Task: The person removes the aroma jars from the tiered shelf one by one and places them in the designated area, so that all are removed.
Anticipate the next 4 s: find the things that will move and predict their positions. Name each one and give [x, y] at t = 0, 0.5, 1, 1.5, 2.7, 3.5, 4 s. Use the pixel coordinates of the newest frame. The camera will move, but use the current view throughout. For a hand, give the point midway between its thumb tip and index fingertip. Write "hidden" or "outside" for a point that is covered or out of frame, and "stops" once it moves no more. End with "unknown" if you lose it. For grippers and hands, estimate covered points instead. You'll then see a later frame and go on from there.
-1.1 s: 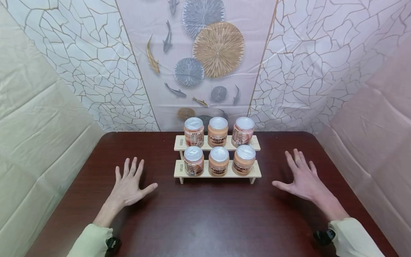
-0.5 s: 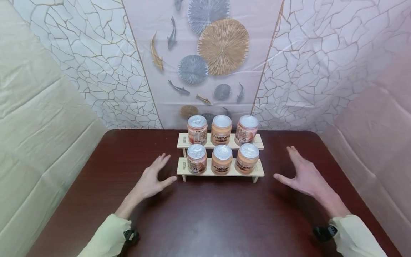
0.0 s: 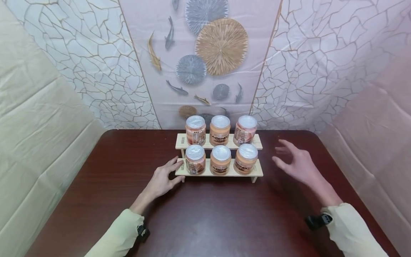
aroma jar with reddish picture label: [245, 131] [245, 131] [245, 131] [245, 131] [268, 130] [280, 141] [278, 149]
right hand: [279, 149] [262, 129] [253, 127] [251, 127] [275, 125] [288, 137] [285, 145]

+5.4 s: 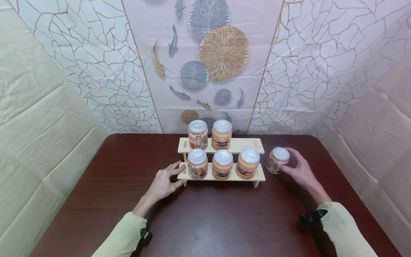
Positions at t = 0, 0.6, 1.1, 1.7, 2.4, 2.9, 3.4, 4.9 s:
orange aroma jar with silver lid: [222, 135] [222, 135] [222, 135] [222, 135] [221, 135] [221, 135] [222, 134] [258, 126]
right hand: [284, 157] [285, 152] [268, 133] [240, 131] [229, 130] [227, 130] [227, 130] [264, 121]

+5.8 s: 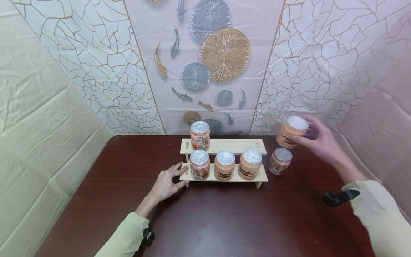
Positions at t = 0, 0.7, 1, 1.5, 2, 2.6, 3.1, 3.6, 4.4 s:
orange aroma jar with silver lid: [292, 132] [306, 140] [308, 144] [308, 151] [304, 158] [300, 162] stops
right hand: [298, 126] [313, 135] [315, 139] [316, 145] [311, 153] [307, 157] [305, 159] [306, 159] [291, 135]

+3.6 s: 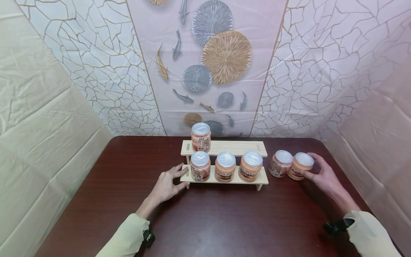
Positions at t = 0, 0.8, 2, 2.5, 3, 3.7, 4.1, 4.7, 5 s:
aroma jar with reddish picture label: [200, 137] [200, 137] [200, 137] [200, 137] [201, 137] [201, 137] [206, 135] [221, 130] [231, 128]
right hand: [307, 161] [292, 137] [224, 134] [212, 135] [206, 135] [205, 134] [210, 131] [225, 127] [234, 124]

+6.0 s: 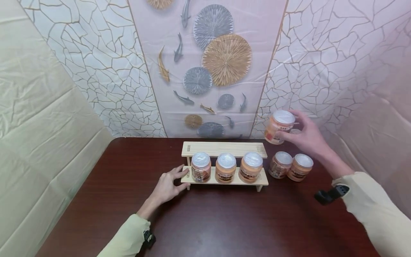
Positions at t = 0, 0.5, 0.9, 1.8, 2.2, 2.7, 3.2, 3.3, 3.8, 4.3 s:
aroma jar with reddish picture label: [279, 127] [301, 131] [319, 137] [331, 152] [329, 156] [325, 162] [322, 165] [322, 166] [321, 168] [319, 169]
right hand: [284, 122] [306, 126] [324, 133] [337, 147] [333, 152] [328, 159] [326, 161] [326, 162] [325, 165] [324, 166]

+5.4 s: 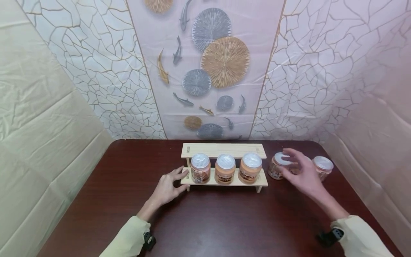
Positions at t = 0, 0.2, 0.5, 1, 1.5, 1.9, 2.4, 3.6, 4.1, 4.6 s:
orange aroma jar with silver lid: [250, 168] [250, 168] [250, 168] [250, 168] [250, 168] [250, 168] [255, 168] [283, 171] [286, 175] [287, 178]
right hand: [285, 159] [271, 164] [262, 168] [257, 166] [255, 165] [255, 165] [261, 164] [289, 168] [293, 171] [293, 175]

